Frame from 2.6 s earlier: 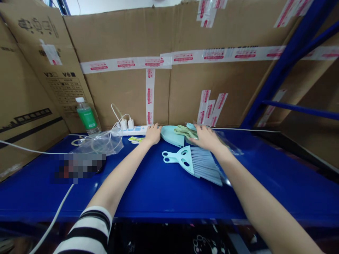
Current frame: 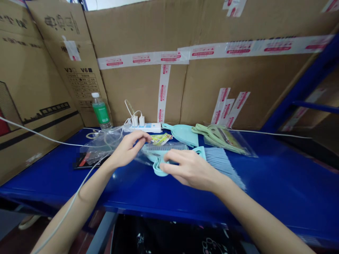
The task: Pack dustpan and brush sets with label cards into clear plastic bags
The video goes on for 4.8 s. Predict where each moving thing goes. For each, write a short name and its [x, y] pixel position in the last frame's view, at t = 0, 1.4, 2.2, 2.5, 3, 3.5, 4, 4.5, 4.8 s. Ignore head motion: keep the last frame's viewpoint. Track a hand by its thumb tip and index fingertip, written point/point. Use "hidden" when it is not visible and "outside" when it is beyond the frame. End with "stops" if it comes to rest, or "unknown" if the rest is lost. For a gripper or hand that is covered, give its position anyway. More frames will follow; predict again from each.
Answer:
light blue dustpan: [165, 157] [180, 166] [175, 161] [169, 158] [167, 165] [172, 138] [176, 142] [178, 146] [181, 149]
light blue hand brush: [165, 152] [176, 161] [174, 157] [167, 153] [169, 163] [172, 136] [175, 139] [178, 145] [180, 147]
clear plastic bag: [159, 152] [177, 172] [177, 169] [173, 165] [170, 172] [175, 131] [187, 140] [190, 150] [189, 156]
left hand: [146, 138]/[151, 143] [154, 146]/[151, 143] [158, 149]/[155, 149] [159, 148]/[154, 144] [155, 144]/[156, 142] [169, 162]/[162, 172] [167, 153]/[165, 161] [166, 152]/[155, 162] [165, 152]/[155, 162]
right hand: [169, 163]/[163, 169] [211, 157]/[218, 167] [208, 160]/[215, 171] [212, 181]/[196, 144] [181, 154]/[176, 153] [182, 143]/[181, 141] [200, 127]/[198, 117] [198, 135]/[195, 134] [192, 140]/[184, 139]

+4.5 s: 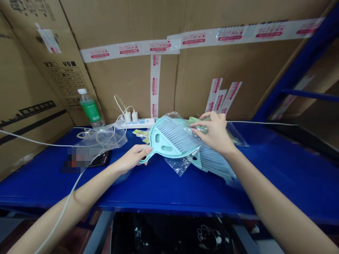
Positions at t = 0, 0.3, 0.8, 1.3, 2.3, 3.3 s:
light blue dustpan: [171, 140] [173, 144] [177, 138] [175, 136] [172, 146] [156, 121]
light blue hand brush: [171, 140] [172, 142] [176, 136] [175, 134] [168, 147] [187, 135]
clear plastic bag: [179, 144] [177, 151] [176, 146] [163, 140] [100, 137] [100, 137]
left hand: [157, 148]/[147, 159] [156, 148]/[147, 159] [160, 169]/[155, 141] [146, 151]/[152, 154] [147, 154]/[146, 145] [143, 127]/[145, 122]
right hand: [190, 128]/[187, 128] [184, 134]/[177, 133] [184, 133]/[178, 131] [185, 131]/[179, 127] [178, 140]/[173, 136] [175, 143]/[180, 147]

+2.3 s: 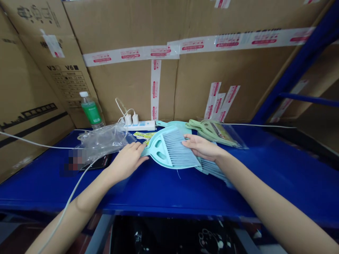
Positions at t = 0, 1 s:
light blue dustpan: [172, 148] [157, 123]
light blue hand brush: [168, 150] [187, 138]
left hand: [148, 156]/[147, 148] [144, 130]/[146, 124]
right hand: [178, 143]/[173, 139] [176, 146]/[181, 150]

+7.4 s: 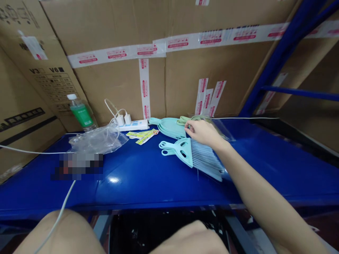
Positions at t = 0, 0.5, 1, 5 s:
right hand: [187, 129]/[185, 131] [187, 130]/[185, 132] [188, 128]/[186, 131] [218, 121]/[217, 121]

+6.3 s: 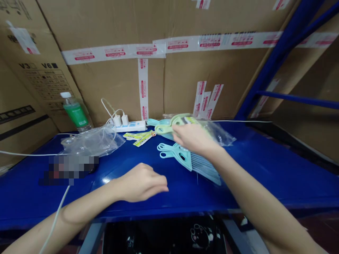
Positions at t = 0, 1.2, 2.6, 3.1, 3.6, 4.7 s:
green dustpan and brush set with label: [188, 128] [169, 144] [182, 125] [189, 141] [190, 146] [197, 154]
clear plastic bag: [209, 132] [172, 152] [142, 120] [91, 142] stops
left hand: [166, 188]/[159, 192] [142, 142]/[145, 141] [125, 145]/[131, 143] [63, 153]/[68, 162] [96, 141]/[101, 148] [172, 223]/[167, 221]
right hand: [176, 134]/[175, 135] [177, 132]/[169, 134] [186, 121]/[181, 118] [190, 129]/[182, 125] [197, 143]/[187, 134] [192, 155]/[180, 145]

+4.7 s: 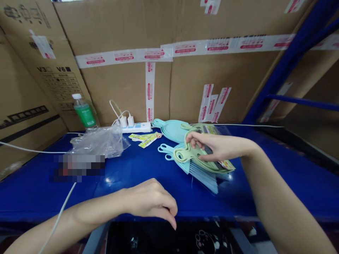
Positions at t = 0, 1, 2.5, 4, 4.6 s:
green dustpan and brush set with label: [204, 157] [197, 149] [198, 148] [208, 142] [208, 138]
left hand: [178, 226]/[173, 224] [162, 164]/[168, 162] [159, 164]/[152, 170] [181, 142]/[176, 138] [182, 138]/[181, 134]
right hand: [199, 158]/[186, 147] [182, 147]/[177, 145] [179, 158]/[172, 152] [183, 137]/[182, 134] [181, 136]/[186, 133]

